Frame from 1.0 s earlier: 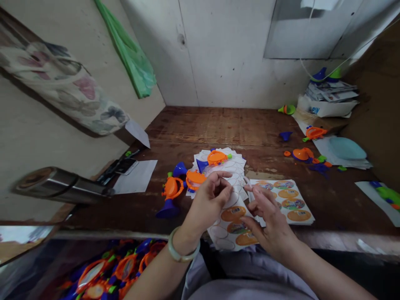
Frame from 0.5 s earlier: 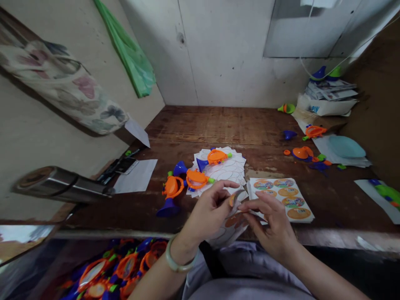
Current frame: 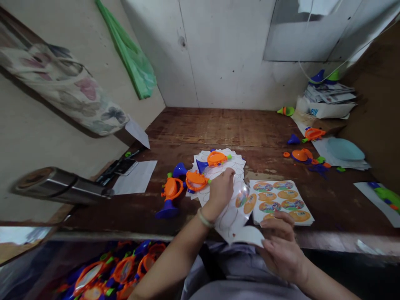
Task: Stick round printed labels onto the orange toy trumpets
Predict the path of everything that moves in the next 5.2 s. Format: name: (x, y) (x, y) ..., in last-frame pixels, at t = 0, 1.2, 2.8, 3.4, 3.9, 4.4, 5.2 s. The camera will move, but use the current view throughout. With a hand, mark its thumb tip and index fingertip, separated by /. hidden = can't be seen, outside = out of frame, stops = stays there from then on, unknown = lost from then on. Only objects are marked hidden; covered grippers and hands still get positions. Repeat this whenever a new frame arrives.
orange toy trumpet with blue bell: (196, 181) (223, 185) (226, 195) (225, 194) (223, 196) (221, 200) (225, 191)
mostly used sticker sheet: (233, 208) (208, 186) stops
oval cartoon sticker: hidden (253, 155) (265, 153) (261, 155) (254, 155) (266, 148) (215, 177)
oval orange sticker: hidden (239, 160) (232, 199) (234, 199) (231, 199) (229, 197) hidden
left hand: (228, 178)/(234, 177) (232, 200)/(231, 181) (235, 206)/(225, 179) (232, 200)/(225, 180) (227, 203)/(219, 188) (225, 204)/(216, 193) (228, 199)/(219, 179)

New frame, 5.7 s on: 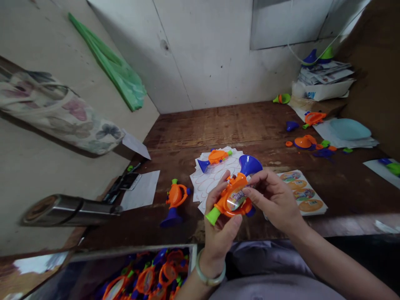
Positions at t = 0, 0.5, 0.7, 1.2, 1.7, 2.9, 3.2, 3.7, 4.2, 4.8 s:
mostly used sticker sheet: (216, 190) (216, 190) hidden hidden hidden (222, 205) (224, 218) (237, 241) (267, 239) (278, 225)
oval cartoon sticker: hidden hidden hidden hidden hidden (235, 194) (234, 206) (239, 225) (247, 221) (263, 233)
oval orange sticker: hidden hidden hidden hidden hidden (242, 202) (243, 213) (250, 229) (259, 227) (260, 210)
left hand: (239, 215)/(224, 186) (235, 206)/(226, 187) (233, 204)/(227, 187) (232, 205)/(224, 189) (231, 209)/(222, 195) (167, 268)/(168, 263) (217, 191)/(211, 179) (223, 195)/(223, 189) (226, 190)/(227, 184) (222, 182)/(219, 178)
right hand: (240, 189)/(248, 188) (241, 189)/(248, 189) (241, 190)/(248, 190) (238, 188)/(244, 189) (240, 186)/(241, 189) (231, 189)/(232, 182) (238, 195)/(231, 184) (252, 211)/(238, 211) (256, 207)/(247, 205) (279, 218)/(275, 229)

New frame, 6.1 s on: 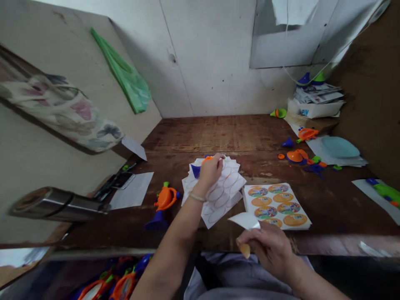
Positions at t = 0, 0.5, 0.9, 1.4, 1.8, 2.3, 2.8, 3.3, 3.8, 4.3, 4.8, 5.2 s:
orange toy trumpet with blue bell: (164, 201) (165, 199) (178, 204) (188, 208) (199, 211) (219, 218) (213, 214) (215, 212) (213, 211) (211, 213) (208, 217) (233, 183)
mostly used sticker sheet: (222, 192) (205, 192) stops
oval cartoon sticker: (245, 220) (263, 173) (232, 165) (210, 187) (234, 178) (235, 165) (236, 171) (236, 169) (236, 172) (238, 172) (269, 147) (276, 146)
oval orange sticker: (244, 248) (252, 210) (233, 220) (226, 268) (236, 269) (223, 216) (225, 215) (226, 213) (225, 212) (222, 213) (219, 214) (237, 189)
left hand: (221, 163)/(225, 160) (173, 198)/(169, 192) (169, 216)/(170, 203) unknown
right hand: (250, 232)/(238, 237) (260, 199)/(272, 181) (235, 199)/(246, 172) (226, 268)/(234, 187) (229, 259)/(249, 181) (230, 202)/(252, 170) (232, 204)/(251, 173) (231, 205)/(252, 174) (230, 204)/(251, 175) (233, 198)/(250, 178) (234, 189)/(267, 163) (238, 193)/(278, 174)

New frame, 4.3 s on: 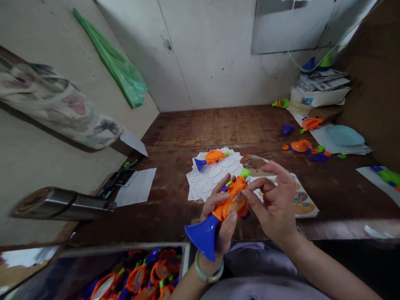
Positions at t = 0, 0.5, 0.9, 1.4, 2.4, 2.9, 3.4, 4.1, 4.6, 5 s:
orange toy trumpet with blue bell: (226, 205) (225, 209) (249, 174) (229, 200) (228, 197) (228, 200) (197, 198) (156, 207) stops
full sheet of oval stickers: (295, 196) (295, 196) (295, 196) (295, 196) (295, 196) (295, 196) (295, 196) (278, 196) (277, 196) (267, 203)
oval cartoon sticker: (255, 162) (288, 134) (300, 132) (240, 204) (231, 205) (232, 206) (203, 198) (154, 207) stops
oval orange sticker: (236, 204) (233, 206) (250, 180) hidden hidden hidden hidden hidden hidden hidden
left hand: (236, 213)/(229, 198) (231, 217)/(219, 195) (240, 206)/(229, 185) (236, 216)/(226, 191) (234, 210)/(227, 191) (231, 211)/(228, 198) (201, 209)/(199, 199) (238, 204)/(241, 195) (253, 190)/(247, 187) (253, 186)/(247, 179)
right hand: (245, 189)/(264, 168) (245, 181)/(280, 152) (249, 185)/(296, 162) (245, 189)/(249, 185) (238, 195)/(244, 191) (241, 187)/(240, 191) (267, 169)/(289, 145) (278, 212)/(268, 213) (280, 206)/(272, 211) (290, 217)/(280, 223)

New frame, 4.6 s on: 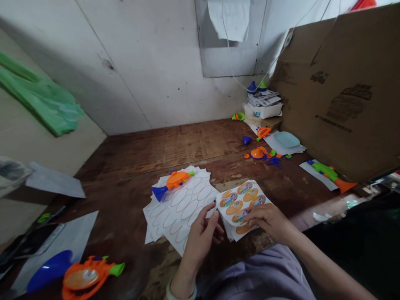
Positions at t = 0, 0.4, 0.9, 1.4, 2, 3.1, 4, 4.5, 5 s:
orange toy trumpet with blue bell: (176, 180) (176, 180) (176, 180) (176, 180) (176, 180) (176, 180) (172, 182) (226, 219) (213, 211)
full sheet of oval stickers: (244, 208) (232, 221) (227, 203) (226, 216) (225, 224) (240, 214) (251, 201) stops
oval cartoon sticker: hidden (212, 230) hidden hidden (214, 230) (227, 219) (241, 216) (254, 151) (262, 152)
oval orange sticker: hidden (225, 229) (226, 221) (226, 226) (227, 234) (237, 224) (241, 244) (231, 159) (237, 164)
left hand: (219, 210)/(217, 205) (217, 206)/(215, 196) (221, 221)/(216, 200) (225, 221)/(228, 225) (207, 215)/(211, 234) (223, 205)/(225, 211) (200, 182)/(201, 171) (220, 224)/(216, 209) (212, 211)/(204, 195)
right hand: (249, 217)/(242, 225) (254, 229)/(248, 239) (240, 212)/(235, 199) (241, 213)/(229, 202) (234, 232)/(224, 231) (243, 214)/(252, 192) (248, 235)/(247, 225) (232, 198)/(264, 164) (240, 183)/(268, 158)

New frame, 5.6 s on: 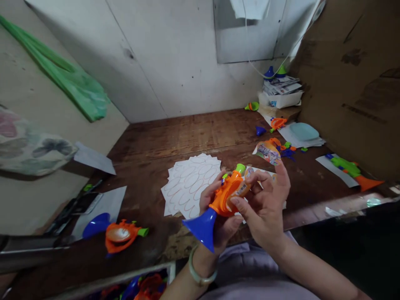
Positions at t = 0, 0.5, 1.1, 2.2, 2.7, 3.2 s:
orange toy trumpet with blue bell: (226, 196) (224, 195) (224, 196) (242, 173) (219, 189) (219, 188)
oval cartoon sticker: (267, 152) (261, 152) (271, 153) (281, 140) (232, 192) (231, 191)
oval orange sticker: (241, 192) (240, 193) (233, 199) (241, 180) hidden hidden
left hand: (240, 219)/(220, 185) (235, 204)/(219, 188) (230, 206)/(217, 189) (235, 205)/(221, 182) (223, 203)/(209, 179) (228, 205)/(215, 183)
right hand: (235, 194)/(276, 159) (235, 196)/(269, 159) (239, 193)/(279, 169) (238, 186)/(276, 159) (231, 185)/(240, 179) (225, 193)/(238, 183)

